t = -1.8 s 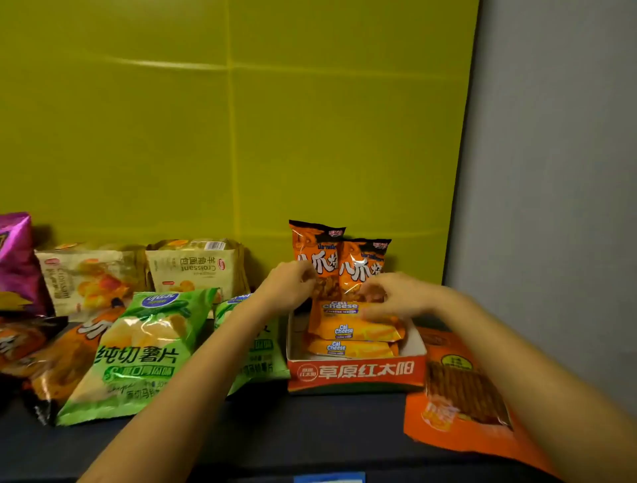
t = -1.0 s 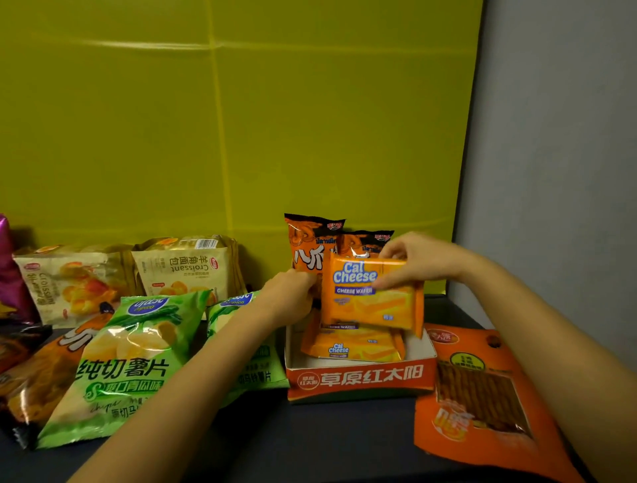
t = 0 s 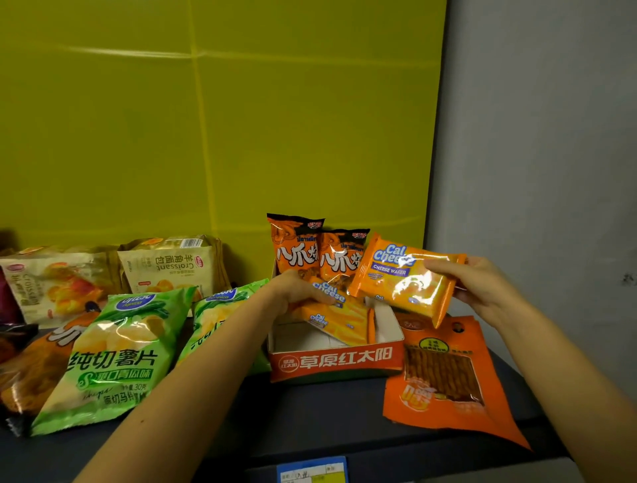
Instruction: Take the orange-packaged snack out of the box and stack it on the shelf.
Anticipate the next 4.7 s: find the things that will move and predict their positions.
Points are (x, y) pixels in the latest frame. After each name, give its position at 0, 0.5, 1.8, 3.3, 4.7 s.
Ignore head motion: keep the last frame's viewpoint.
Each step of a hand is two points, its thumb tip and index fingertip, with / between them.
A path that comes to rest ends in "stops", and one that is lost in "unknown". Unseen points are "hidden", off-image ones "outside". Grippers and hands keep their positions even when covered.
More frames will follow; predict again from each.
orange Cal Cheese wafer pack: (408, 279) (362, 232) outside outside outside
orange Cal Cheese wafer pack: (335, 311) (187, 239) hidden outside outside
left hand: (336, 302)/(317, 287) (182, 228)/(170, 214) unknown
right hand: (423, 263)/(426, 259) (381, 206)/(380, 206) outside outside outside

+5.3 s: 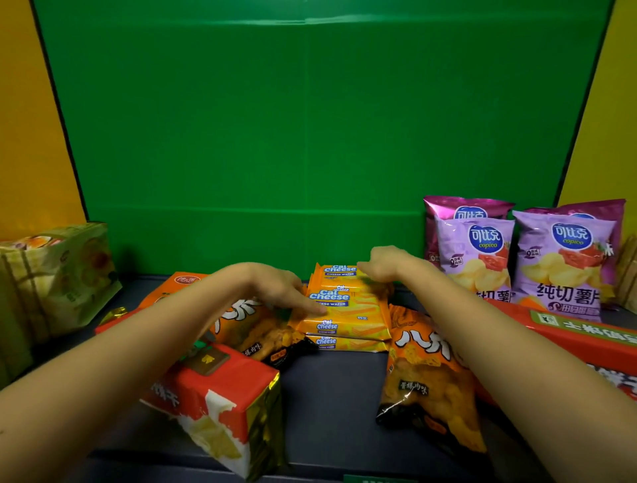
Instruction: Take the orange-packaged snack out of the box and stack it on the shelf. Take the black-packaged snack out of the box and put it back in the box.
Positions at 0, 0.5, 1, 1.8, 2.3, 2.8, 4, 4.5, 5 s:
orange and black snack bag: (254, 331) (254, 331) (260, 318) (250, 272) (285, 176) outside outside outside outside
orange and black snack bag: (428, 373) (428, 373) (427, 370) (424, 364) (492, 297) hidden hidden outside outside
right hand: (358, 262)/(374, 265) (412, 301)/(430, 295) (397, 350)/(449, 322) (404, 351)/(450, 332) (460, 303)/(527, 253) unknown

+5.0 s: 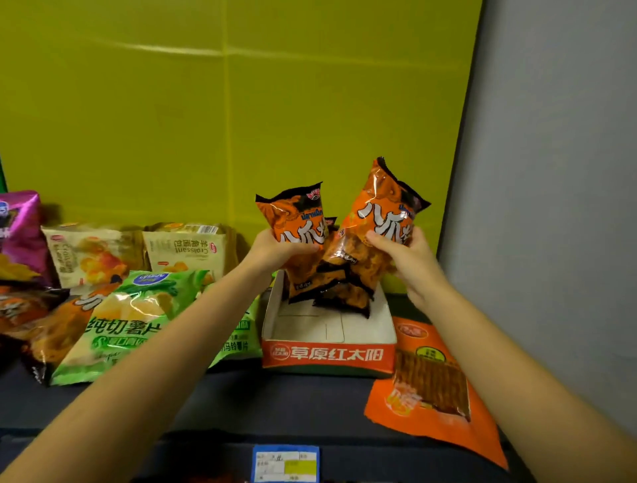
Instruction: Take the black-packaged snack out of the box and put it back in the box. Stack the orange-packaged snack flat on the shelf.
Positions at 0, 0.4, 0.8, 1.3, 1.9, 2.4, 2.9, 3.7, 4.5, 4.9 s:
orange and black snack bag: (302, 239) (307, 262) (306, 261) (302, 266) (305, 270) (305, 270) (305, 270) hidden hidden hidden
orange and black snack bag: (374, 229) (358, 262) (355, 268) (351, 276) (361, 279) (361, 279) (361, 279) (361, 279) hidden hidden
flat orange spicy strip packet: (433, 385) (433, 385) (433, 385) (433, 385) (433, 385) (444, 383) (488, 391) (451, 343) outside outside
flat orange spicy strip packet: hidden hidden hidden hidden hidden hidden (438, 369) (305, 330) outside hidden
left hand: (319, 248)/(305, 235) (322, 271)/(308, 247) (315, 262)/(304, 248) (309, 270)/(288, 246) (362, 329)/(361, 331) (387, 373)/(388, 367) (435, 386)/(426, 372) (253, 323)/(274, 319) unknown
right hand: (365, 233)/(388, 221) (349, 267)/(374, 250) (344, 271)/(380, 251) (343, 272)/(379, 244) (475, 333)/(492, 350) (479, 372)/(505, 393) (532, 383)/(551, 396) (501, 319)/(501, 323) outside outside

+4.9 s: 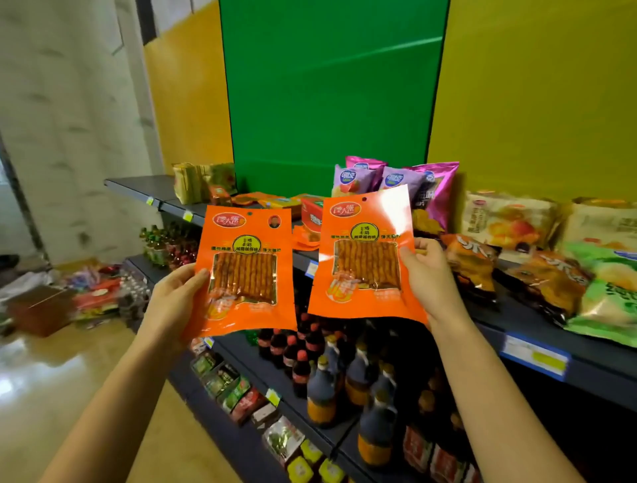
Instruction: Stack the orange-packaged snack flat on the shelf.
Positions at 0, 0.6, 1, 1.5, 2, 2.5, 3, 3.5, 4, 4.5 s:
flat orange spicy strip packet: (366, 259) (273, 216) (256, 203) (259, 169) (264, 156) (261, 166) (255, 187) (252, 198) stops
flat orange spicy strip packet: (244, 272) (163, 216) (144, 199) (170, 167) (216, 164) (239, 183) (239, 191) hidden hidden hidden
left hand: (207, 267)/(222, 266) (135, 212)/(146, 211) (121, 194)/(129, 194) (156, 164)/(159, 164) (212, 165)/(210, 163) (235, 186)/(231, 184) (236, 195)/(242, 196) (233, 183)/(236, 191) (231, 184)/(235, 191) (214, 178)/(219, 182)
right hand: (401, 241)/(402, 239) (288, 196)/(290, 194) (258, 186)/(262, 184) (252, 158)/(257, 161) (258, 153)/(255, 153) (254, 161)/(251, 161) (252, 183)/(246, 181) (249, 195)/(247, 193) (247, 195)/(254, 196) (199, 165)/(221, 182)

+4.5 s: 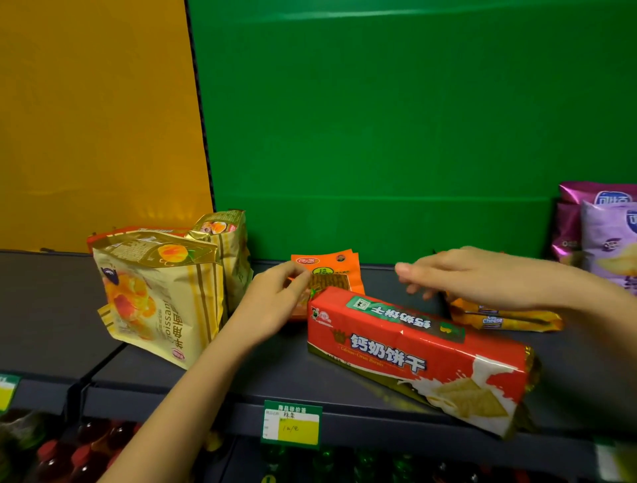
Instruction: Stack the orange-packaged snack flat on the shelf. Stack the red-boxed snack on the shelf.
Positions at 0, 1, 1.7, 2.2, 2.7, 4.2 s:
red biscuit pack: (416, 359) outside hidden outside outside outside
red biscuit pack: hidden hidden outside (617, 235) (297, 263) outside
left hand: (309, 269)/(314, 276) (507, 266)/(493, 268) outside outside (448, 306)/(332, 225) outside
right hand: (397, 263)/(391, 286) outside unknown

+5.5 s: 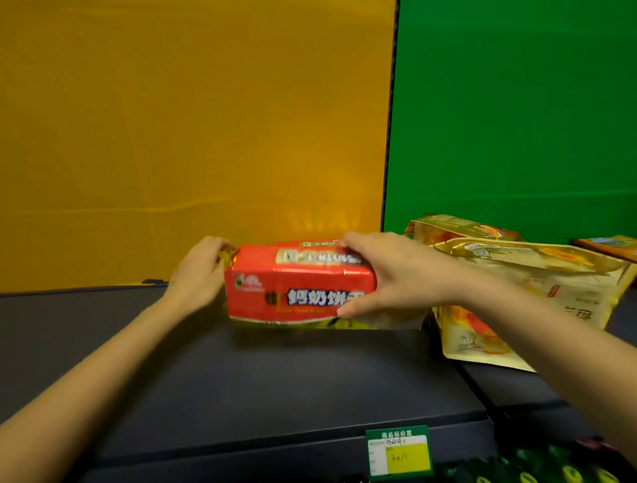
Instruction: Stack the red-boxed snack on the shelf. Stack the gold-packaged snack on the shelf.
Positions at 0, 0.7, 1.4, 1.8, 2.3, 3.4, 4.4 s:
red biscuit pack: (323, 287) (331, 308) (334, 300) (341, 299) (341, 299) (341, 299) hidden
red biscuit pack: (299, 247) (328, 267) (331, 265) (341, 264) (341, 264) (341, 264) hidden
gold croissant bag: (527, 304) (527, 304) (527, 304) (527, 304) (504, 307) outside outside
gold croissant bag: (460, 231) (460, 231) (460, 231) (460, 231) (460, 231) (463, 249) outside
left hand: (231, 264)/(226, 253) (273, 269)/(286, 277) (286, 267)/(276, 268) (337, 272)/(328, 257) (423, 242)/(417, 237) (468, 255)/(478, 221) outside
right hand: (335, 315)/(330, 253) (342, 298)/(374, 236) (355, 267)/(359, 259) (398, 261)/(386, 244) (542, 299)/(526, 239) outside outside

